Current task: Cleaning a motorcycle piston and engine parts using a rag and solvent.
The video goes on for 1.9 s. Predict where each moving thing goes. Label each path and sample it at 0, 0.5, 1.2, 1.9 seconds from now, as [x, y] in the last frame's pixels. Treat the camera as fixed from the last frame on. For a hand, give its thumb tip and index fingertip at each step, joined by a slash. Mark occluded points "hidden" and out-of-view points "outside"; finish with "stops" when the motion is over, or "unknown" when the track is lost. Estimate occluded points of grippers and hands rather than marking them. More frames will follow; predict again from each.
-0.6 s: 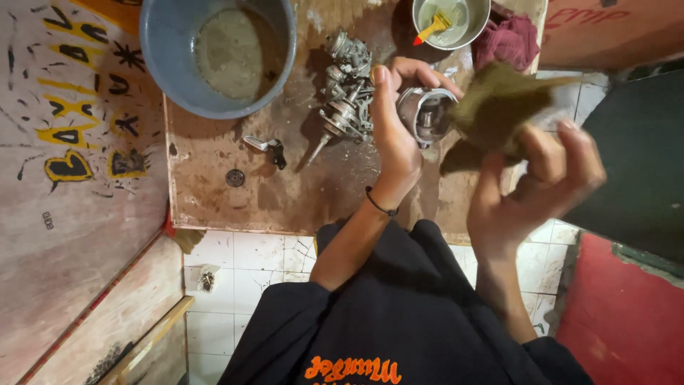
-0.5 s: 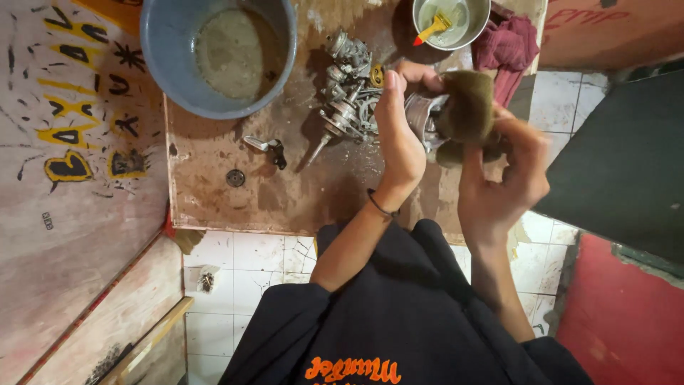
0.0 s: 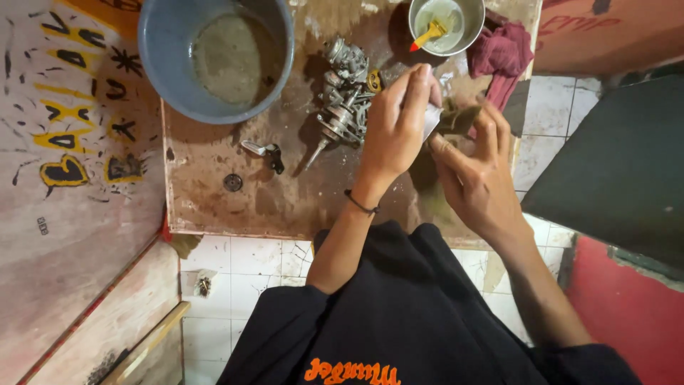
silver metal piston: [426, 118] [450, 133] [448, 116] hidden
olive green rag: [447, 144] [467, 180] [464, 140] [435, 130]
left hand: [420, 68]/[434, 97] [450, 102]/[462, 114] [449, 74]/[458, 99] [406, 77]/[429, 92]
right hand: [436, 144]/[433, 135] [470, 163]/[467, 180] [446, 150]/[455, 127] [434, 144]/[434, 120]

